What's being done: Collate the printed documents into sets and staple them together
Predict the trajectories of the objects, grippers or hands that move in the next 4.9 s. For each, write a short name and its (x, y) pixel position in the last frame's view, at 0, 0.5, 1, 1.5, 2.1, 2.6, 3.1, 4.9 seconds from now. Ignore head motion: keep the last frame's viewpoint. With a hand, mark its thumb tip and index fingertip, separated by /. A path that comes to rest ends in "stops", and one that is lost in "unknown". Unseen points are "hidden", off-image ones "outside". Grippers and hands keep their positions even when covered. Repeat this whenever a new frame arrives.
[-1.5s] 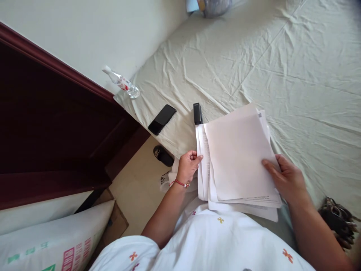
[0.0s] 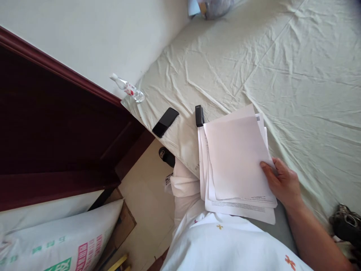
stack of white printed papers: (236, 162) (236, 162) (238, 161) (237, 162) (238, 162) (237, 162) (237, 161) (250, 152)
right hand: (262, 163)/(262, 164) (262, 163)/(262, 163) (267, 162)/(266, 163) (263, 164)/(264, 168) (267, 165)/(270, 172) (266, 167)/(270, 175) (265, 168)/(267, 172) (280, 159)/(280, 162)

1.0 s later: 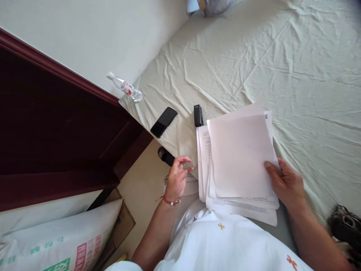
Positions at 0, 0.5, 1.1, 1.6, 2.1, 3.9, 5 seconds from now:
stack of white printed papers: (237, 162) (236, 163) (238, 163) (236, 163) (237, 162) (250, 153) (245, 156)
left hand: (190, 171)/(189, 161) (201, 159)/(202, 159) (204, 164)/(199, 164) (207, 163)/(204, 161) (209, 161)/(210, 161) (206, 159)/(198, 156) (206, 159)/(202, 155)
right hand: (266, 163)/(266, 164) (263, 165)/(264, 169) (267, 166)/(270, 173) (265, 168)/(270, 176) (265, 169)/(266, 173) (280, 160)/(279, 163) unknown

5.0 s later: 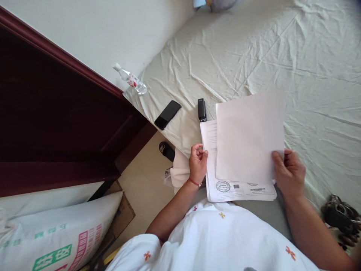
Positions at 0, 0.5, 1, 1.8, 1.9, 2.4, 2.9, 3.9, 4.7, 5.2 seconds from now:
stack of white printed papers: (245, 148) (245, 151) (235, 159) (229, 157) (226, 157) (229, 160) (228, 131) (231, 150) (224, 160) (221, 167)
left hand: (208, 151)/(204, 147) (208, 151)/(207, 148) (203, 149)/(203, 145) (206, 150)/(200, 143) (206, 150)/(196, 139) (206, 147)/(202, 153) (195, 139)/(198, 129) (211, 148)/(210, 153) (210, 136)/(215, 138) (212, 138)/(214, 143)

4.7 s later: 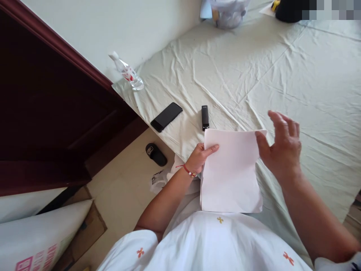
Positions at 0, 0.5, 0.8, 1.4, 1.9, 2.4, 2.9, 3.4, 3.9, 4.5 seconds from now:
stack of white printed papers: (232, 170) (230, 177) (230, 175) (227, 171) (228, 168) (229, 172) (226, 171) (223, 169) stops
left hand: (221, 146)/(221, 147) (223, 148)/(220, 152) (222, 149)/(219, 156) (210, 150)/(201, 164) (206, 147)/(203, 161) (207, 146)/(209, 136) (205, 146)/(205, 133) (201, 149)/(201, 140) (199, 149)/(201, 141) (199, 149)/(201, 143)
right hand: (253, 135)/(259, 115) (220, 139)/(212, 133) (222, 130)/(219, 136) (231, 129)/(230, 134) (247, 141)/(242, 138) (243, 156)/(238, 158) (247, 143)/(249, 130) (245, 143)/(246, 137) (246, 140)/(248, 137) (247, 138)/(249, 137)

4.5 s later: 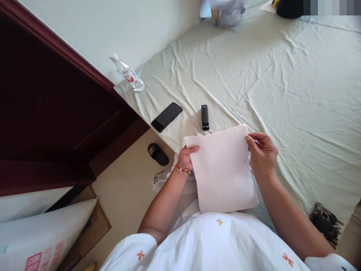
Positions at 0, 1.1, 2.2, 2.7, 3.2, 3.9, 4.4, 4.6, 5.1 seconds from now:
stack of white printed papers: (223, 169) (223, 170) (222, 171) (243, 125) (237, 132) (216, 138) (216, 144) (218, 145) (227, 158)
left hand: (199, 149)/(201, 142) (198, 150)/(202, 141) (199, 150)/(202, 141) (211, 148)/(209, 134) (215, 145)/(213, 136) (207, 150)/(204, 149) (199, 148)/(201, 148) (200, 148)/(201, 149) (209, 156)/(209, 154)
right hand: (247, 137)/(249, 137) (247, 139)/(248, 138) (239, 145)/(238, 139) (284, 116)/(285, 115) (259, 142)/(258, 139) (252, 156)/(245, 157) (249, 155)/(242, 156) (250, 158)/(245, 160) (249, 162)/(249, 164)

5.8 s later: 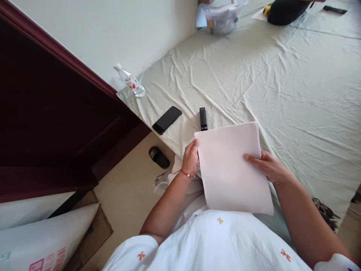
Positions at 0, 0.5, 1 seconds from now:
left hand: (201, 139)/(204, 140) (206, 137)/(202, 123) (205, 137)/(205, 133)
right hand: (244, 155)/(243, 162) (244, 153)/(244, 160) (242, 147)/(243, 156)

